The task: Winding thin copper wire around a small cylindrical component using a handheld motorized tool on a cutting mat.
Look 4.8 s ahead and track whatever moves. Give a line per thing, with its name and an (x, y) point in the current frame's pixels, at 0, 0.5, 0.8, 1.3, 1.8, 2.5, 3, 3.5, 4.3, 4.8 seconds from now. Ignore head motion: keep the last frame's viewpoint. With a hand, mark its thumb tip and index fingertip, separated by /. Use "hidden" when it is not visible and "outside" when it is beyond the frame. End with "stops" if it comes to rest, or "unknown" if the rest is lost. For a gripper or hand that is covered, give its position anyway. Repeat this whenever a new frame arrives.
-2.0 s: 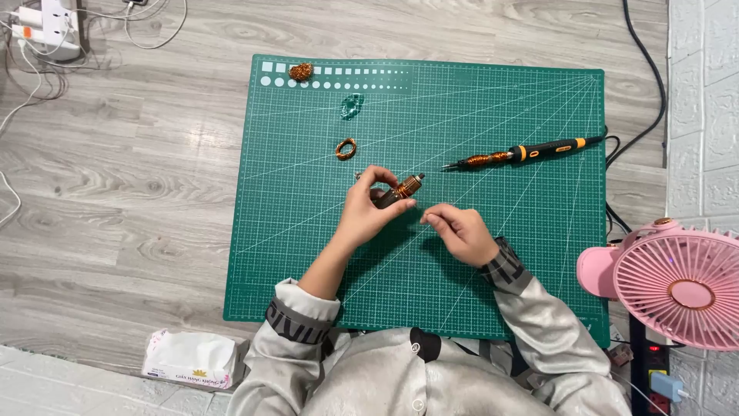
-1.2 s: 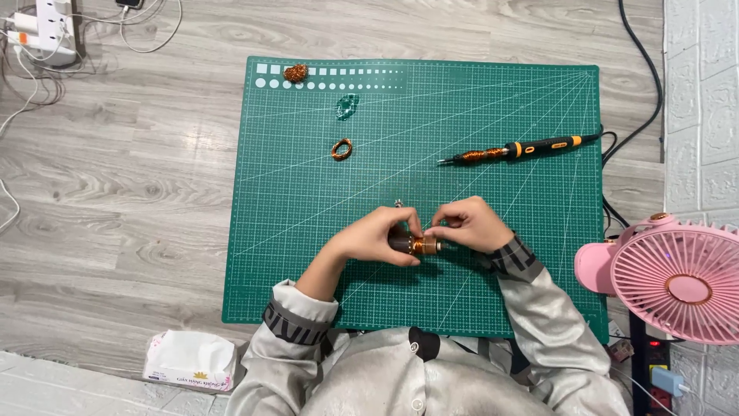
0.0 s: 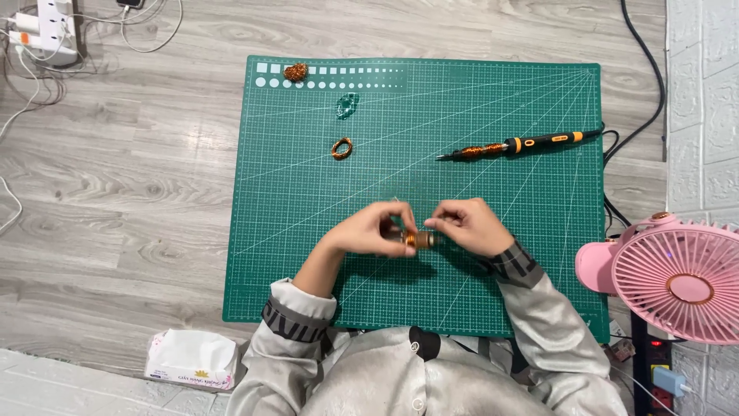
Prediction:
cylindrical motor rotor with copper winding: (404, 239) (391, 201) (385, 192) (410, 240) (400, 196) (409, 226) (407, 221) (387, 190) (410, 212) (400, 204)
left hand: (410, 251)/(412, 232) (404, 213)/(395, 192) (396, 207)/(385, 184) (411, 255)/(419, 233) (408, 209)/(401, 185) (414, 241)/(416, 209) (406, 236)/(412, 209) (398, 201)/(390, 172) (416, 224)/(413, 202) (411, 215)/(396, 186)
right hand: (433, 223)/(432, 228) (418, 224)/(406, 226) (422, 216)/(411, 222) (427, 208)/(435, 207) (420, 211)/(429, 215) (434, 197)/(444, 206) (432, 205)/(438, 215) (423, 221)/(422, 231) (423, 218)/(425, 220) (430, 210)/(425, 209)

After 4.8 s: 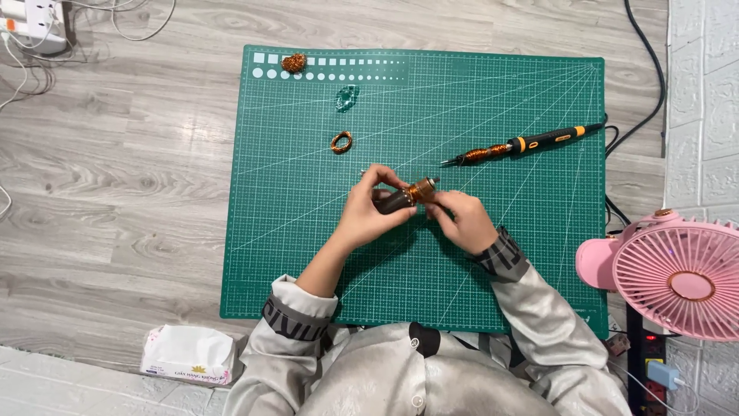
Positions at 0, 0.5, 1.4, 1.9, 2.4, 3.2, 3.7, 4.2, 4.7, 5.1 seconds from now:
cylindrical motor rotor with copper winding: (401, 199) (413, 236) (400, 197) (411, 230) (409, 201) (407, 203) (411, 234) (409, 225) (407, 216) (405, 213)
black and orange soldering iron wrapped in copper wire: (522, 144) (522, 144) (528, 154) (531, 158) (525, 173) (509, 181) (500, 187) (504, 201) stops
left hand: (412, 210)/(397, 180) (413, 253)/(419, 227) (411, 206)/(396, 182) (410, 246)/(418, 218) (409, 214)/(410, 192) (416, 217)/(415, 191) (414, 251)/(419, 224) (413, 242)/(417, 214) (412, 231)/(415, 207) (411, 227)/(417, 207)
right hand: (431, 205)/(426, 204) (428, 216)/(445, 208) (430, 206)/(421, 202) (426, 205)/(441, 202) (424, 206)/(422, 200) (434, 198)/(435, 199) (427, 204)/(437, 198) stops

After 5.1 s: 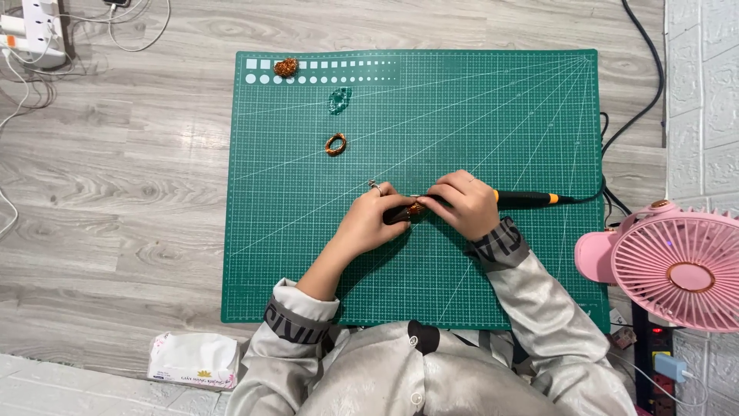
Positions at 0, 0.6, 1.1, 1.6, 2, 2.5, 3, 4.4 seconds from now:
cylindrical motor rotor with copper winding: (400, 213) (402, 215) (384, 195) (393, 194) (396, 201) (401, 200) (394, 189) (389, 191)
black and orange soldering iron wrapped in copper wire: (497, 199) (490, 181) (471, 185) (473, 187) (471, 184) (467, 182) (464, 180) (469, 189)
left hand: (405, 226)/(411, 205) (407, 230)/(414, 206) (397, 208)/(396, 180) (395, 199)/(392, 181) (394, 192)/(401, 186) (395, 186)/(410, 184) (397, 204)/(403, 176) (382, 180)/(392, 183)
right hand: (421, 192)/(431, 192) (457, 184)/(463, 173) (433, 188)/(432, 177) (445, 183)/(436, 183) (437, 190)/(437, 174) (440, 180)/(435, 174) (446, 175)/(434, 172) (448, 185)/(447, 180)

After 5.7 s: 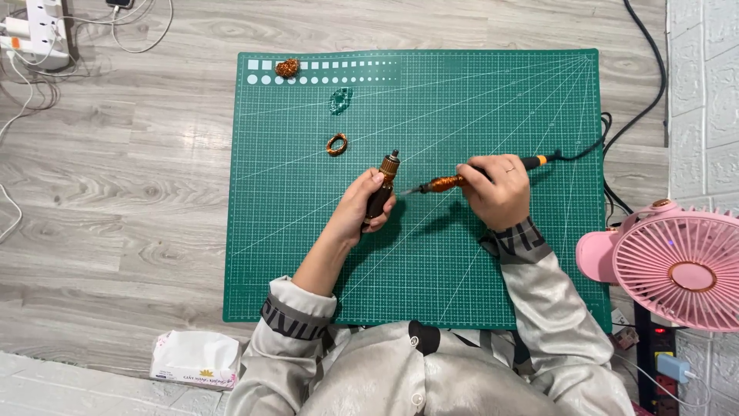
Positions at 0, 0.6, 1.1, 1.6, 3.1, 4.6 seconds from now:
cylindrical motor rotor with copper winding: (381, 192) (374, 184) (397, 211) (412, 217) (391, 191) (384, 187)
black and orange soldering iron wrapped in copper wire: (482, 176) (493, 171) (490, 172) (480, 192) (464, 188) (467, 186)
left hand: (380, 173)/(384, 184) (369, 169)/(372, 174) (411, 218)/(406, 205) (425, 226)/(408, 207) (389, 204)/(395, 188) (375, 172)/(385, 176)
right hand: (459, 169)/(457, 165) (463, 162)/(465, 151) (450, 173)/(457, 157) (435, 207)/(443, 179) (445, 183)/(440, 182) (444, 194)/(441, 173)

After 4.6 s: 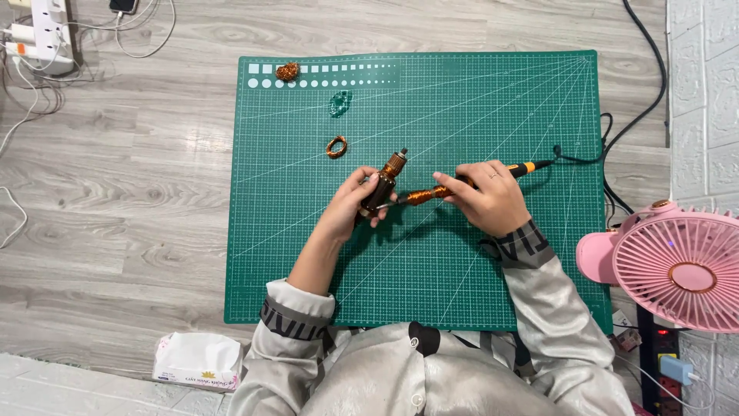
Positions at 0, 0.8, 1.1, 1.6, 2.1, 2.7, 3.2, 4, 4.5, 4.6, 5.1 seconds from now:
cylindrical motor rotor with copper winding: (382, 187) (404, 210) (409, 211) (411, 206) (406, 204) (403, 195) (406, 199) (398, 192) (395, 186) stops
black and orange soldering iron wrapped in copper wire: (465, 186) (464, 186) (467, 183) (472, 184) (464, 185) (462, 177) (464, 175) (463, 182) (462, 181) (462, 181) (488, 175)
left hand: (374, 173)/(384, 176) (406, 224)/(404, 202) (412, 220)/(408, 209) (411, 212)/(414, 202) (404, 209)/(407, 196) (405, 206)/(403, 187) (411, 215)/(403, 184) (410, 202)/(389, 183) (408, 195)/(386, 178) stops
right hand: (442, 195)/(439, 173) (439, 197)/(441, 174) (443, 190)/(448, 172) (456, 182)/(457, 171) (440, 187)/(451, 174) (440, 179)/(447, 167) (444, 176)/(445, 164) (443, 181)/(441, 169) (437, 182)/(436, 170) (437, 184)/(435, 171) (464, 181)/(464, 163)

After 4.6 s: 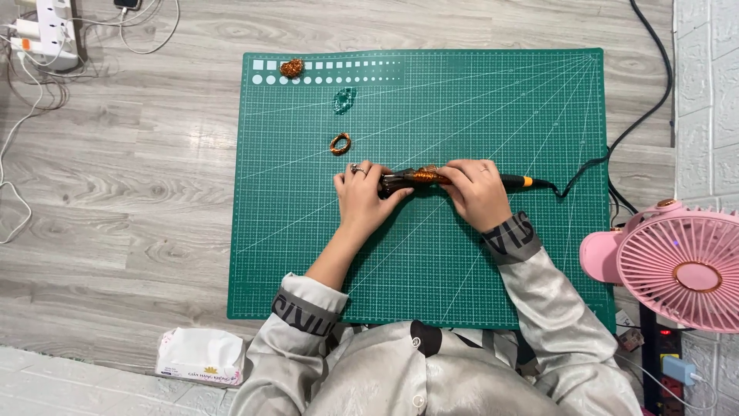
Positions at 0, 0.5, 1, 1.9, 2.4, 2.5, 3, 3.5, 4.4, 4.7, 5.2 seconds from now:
cylindrical motor rotor with copper winding: (397, 183) (402, 181) (404, 188) (408, 200) (407, 198) (408, 198) (412, 205) (407, 206) (374, 180) (377, 182) (387, 196)
black and orange soldering iron wrapped in copper wire: (464, 178) (490, 172) (480, 171) (486, 173) (484, 177) (488, 174) (486, 177) (483, 163) (503, 167) (511, 168) (525, 162)
left hand: (411, 193)/(389, 176) (406, 195)/(387, 174) (414, 206)/(404, 174) (415, 205)/(426, 184) (411, 202)/(418, 183) (411, 201)/(422, 187) (418, 207)/(435, 190) (413, 211)/(431, 194) (378, 182)/(395, 163) (381, 184)/(399, 165) (391, 202)/(410, 183)
right hand: (439, 181)/(437, 168) (467, 178)/(466, 160) (458, 170)/(457, 157) (463, 166)/(454, 172) (464, 172)/(456, 179) (466, 166)/(460, 171) (464, 169)/(458, 174) (464, 156)/(460, 154) (485, 168)/(474, 155) (494, 166)/(485, 155) (512, 161)/(503, 144)

